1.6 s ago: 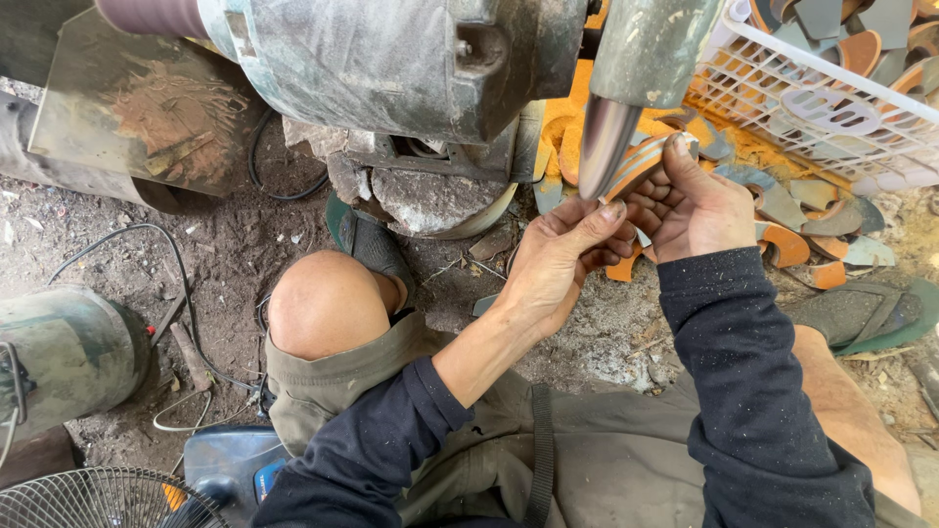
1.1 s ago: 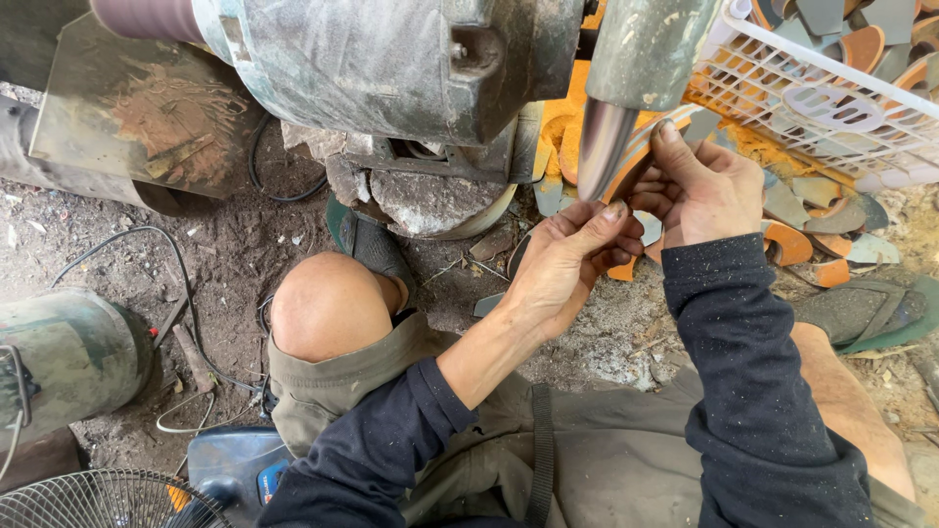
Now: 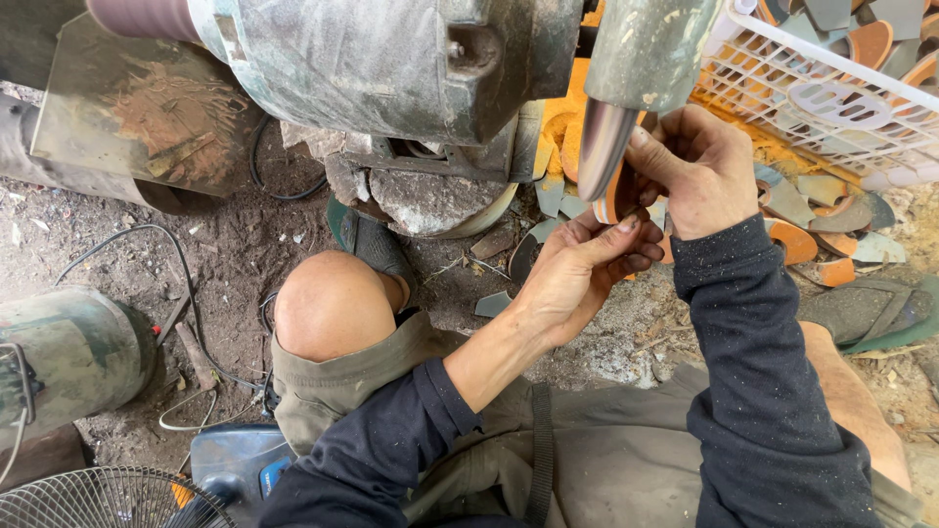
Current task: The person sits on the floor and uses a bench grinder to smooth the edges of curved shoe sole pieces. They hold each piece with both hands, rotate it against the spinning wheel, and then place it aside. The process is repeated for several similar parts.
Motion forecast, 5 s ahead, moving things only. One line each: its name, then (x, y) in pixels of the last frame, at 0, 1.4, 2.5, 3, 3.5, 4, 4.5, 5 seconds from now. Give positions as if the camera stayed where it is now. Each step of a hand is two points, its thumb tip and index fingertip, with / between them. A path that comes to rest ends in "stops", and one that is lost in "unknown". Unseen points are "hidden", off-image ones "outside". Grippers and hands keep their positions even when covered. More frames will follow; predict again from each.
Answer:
curved orange and grey sole piece: (619, 183) (611, 224) (619, 197) (618, 180) (619, 179) (616, 181) (611, 189) (603, 197)
left hand: (627, 221)/(648, 211) (640, 259)/(648, 259) (577, 246)/(558, 231) (579, 228)/(561, 211) (574, 226)/(558, 212) (570, 225)/(553, 215) (566, 229)/(542, 224) (561, 229)/(538, 233)
right hand: (637, 132)/(641, 143) (610, 191)/(625, 182) (643, 209)/(675, 149) (629, 194)/(681, 120) (630, 186)/(677, 120) (621, 189)/(665, 126) (615, 195)/(657, 125) (611, 198)/(651, 134)

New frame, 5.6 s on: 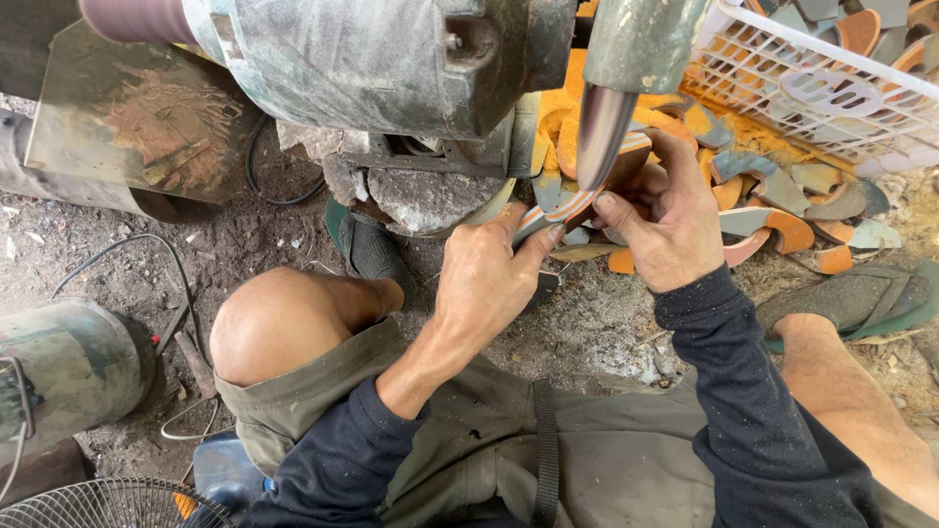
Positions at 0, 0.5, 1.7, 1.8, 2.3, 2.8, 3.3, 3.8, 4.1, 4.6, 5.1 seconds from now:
curved orange and grey sole piece: (590, 197) (585, 199) (599, 214) (610, 213) (609, 194) (606, 191) (601, 197) (601, 201) (598, 201) (584, 217) (579, 228)
left hand: (555, 228)/(531, 218) (549, 232)/(527, 232) (552, 244)/(540, 223) (563, 243)/(554, 222) (563, 203)/(567, 203) (558, 199)/(564, 199) (553, 198)/(555, 200) (547, 203)/(542, 213) (543, 203)/(539, 212) (532, 208)/(529, 216) (527, 218)/(523, 223)
right hand: (603, 198)/(634, 137) (598, 207)/(627, 151) (628, 211)/(653, 168) (638, 197)/(661, 150) (640, 176)/(660, 87) (629, 171)/(656, 89) (622, 177)/(652, 102) (617, 190)/(654, 119) (612, 199)/(653, 131) (597, 219)/(645, 158) (589, 236)/(641, 184)

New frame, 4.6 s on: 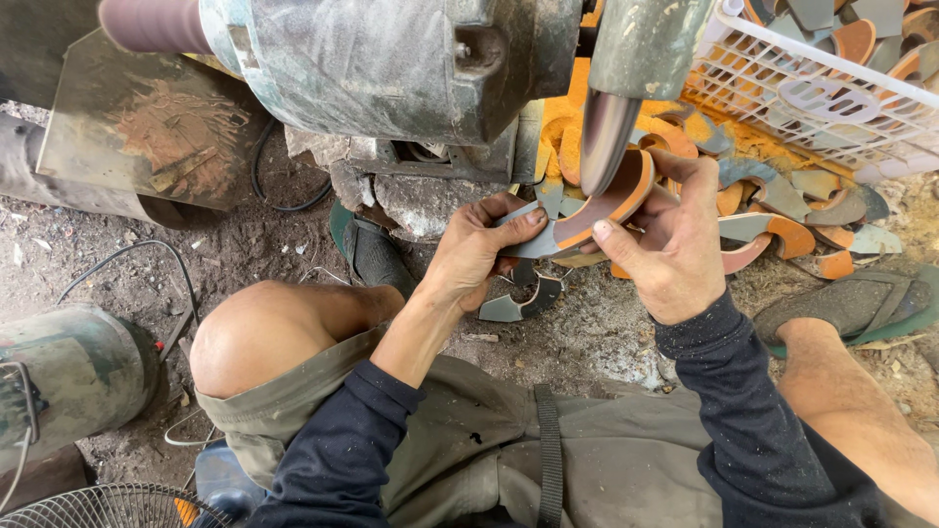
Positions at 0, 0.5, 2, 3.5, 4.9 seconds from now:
curved orange, black and grey sole piece: hidden hidden hidden (656, 230) (653, 249)
left hand: (538, 213)/(535, 221) (534, 223)/(529, 228) (538, 272)/(533, 251) (674, 272)/(688, 282) (674, 292)/(687, 295)
right hand: (603, 224)/(649, 165) (595, 240)/(645, 190) (539, 282)/(520, 266) (636, 178)/(620, 162) (632, 196)/(615, 191)

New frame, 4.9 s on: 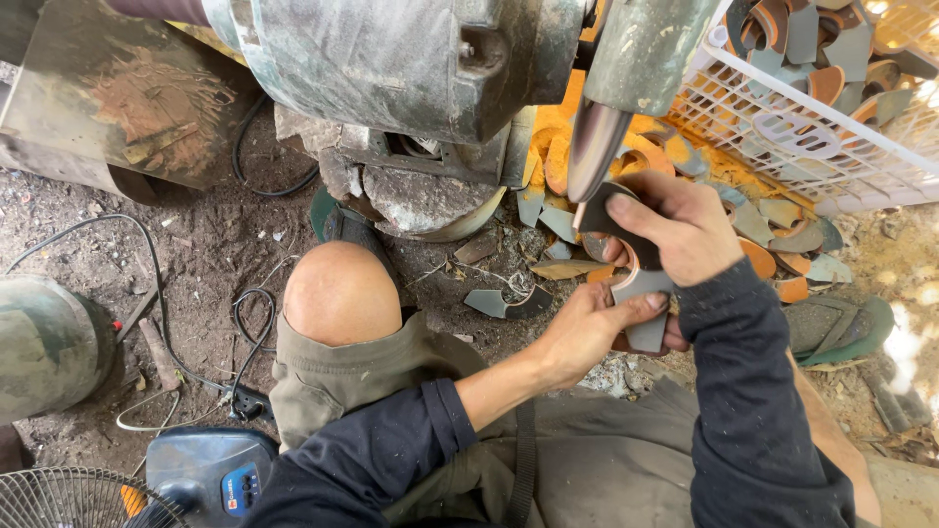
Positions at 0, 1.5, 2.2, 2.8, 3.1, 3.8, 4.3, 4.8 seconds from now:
curved orange, black and grey sole piece: (640, 255) (620, 226) (625, 225) (621, 229) (616, 227) (611, 219) (610, 211) (611, 205)
left hand: (657, 297)/(667, 302) (669, 259)/(659, 235) (674, 287)/(658, 277) (650, 292)/(644, 319) (640, 289)/(627, 296) (623, 277)/(611, 282) (620, 271)/(612, 269) (623, 257)/(609, 265)
right hand: (625, 201)/(608, 196) (628, 207)/(625, 169) (636, 193)/(629, 166) (636, 190)/(634, 162) (633, 185)/(635, 156) (632, 174)/(644, 141) (639, 164)/(651, 133) (645, 152)/(658, 132)

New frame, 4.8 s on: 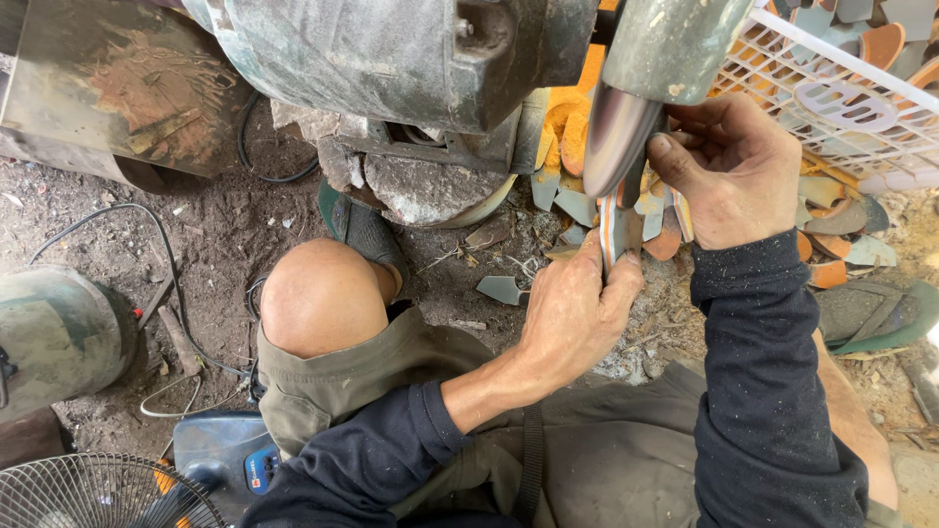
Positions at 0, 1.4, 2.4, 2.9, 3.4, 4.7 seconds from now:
curved orange, black and grey sole piece: (619, 202) (611, 233) (655, 160) (663, 152) (668, 139) (640, 171)
left hand: (632, 261)/(617, 267) (541, 241)/(524, 192) (621, 204)/(634, 210) (622, 202)/(638, 207) (623, 199)/(649, 206) (636, 219)/(668, 213)
right hand: (658, 143)/(672, 120) (649, 283)/(653, 248) (708, 142)/(672, 150) (709, 137)/(677, 151) (699, 123)/(678, 147) (655, 134)/(654, 143)

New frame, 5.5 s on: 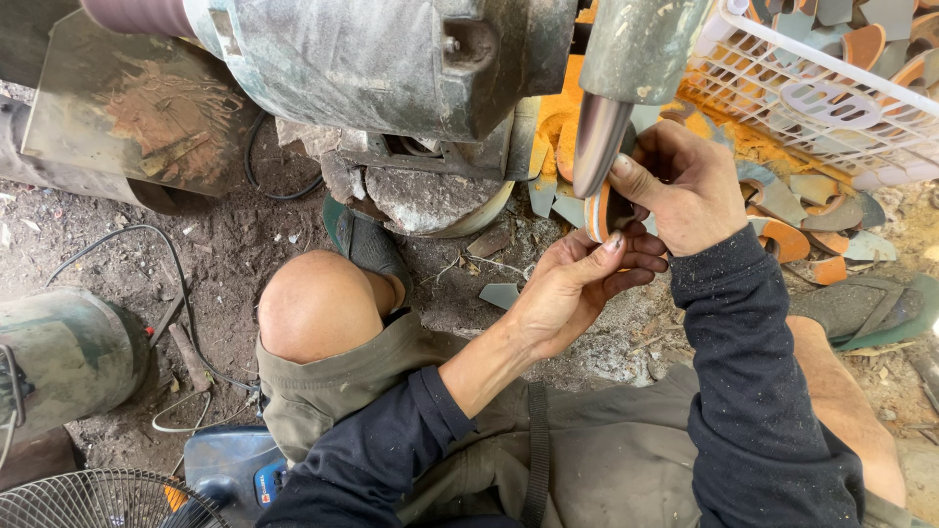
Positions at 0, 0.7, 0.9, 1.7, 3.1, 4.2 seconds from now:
curved orange, black and grey sole piece: (606, 202) (606, 218) (618, 223) (641, 223) (609, 177) (607, 181)
left hand: (616, 237)/(645, 229) (618, 260)/(644, 249) (632, 287)/(654, 272) (586, 285)/(564, 239) (564, 223)/(551, 204) (555, 222)/(539, 207)
right hand: (612, 162)/(626, 166) (608, 190)/(626, 183) (630, 200)/(631, 205) (748, 159)/(672, 193) (616, 180)/(666, 121) (609, 182)/(652, 126)

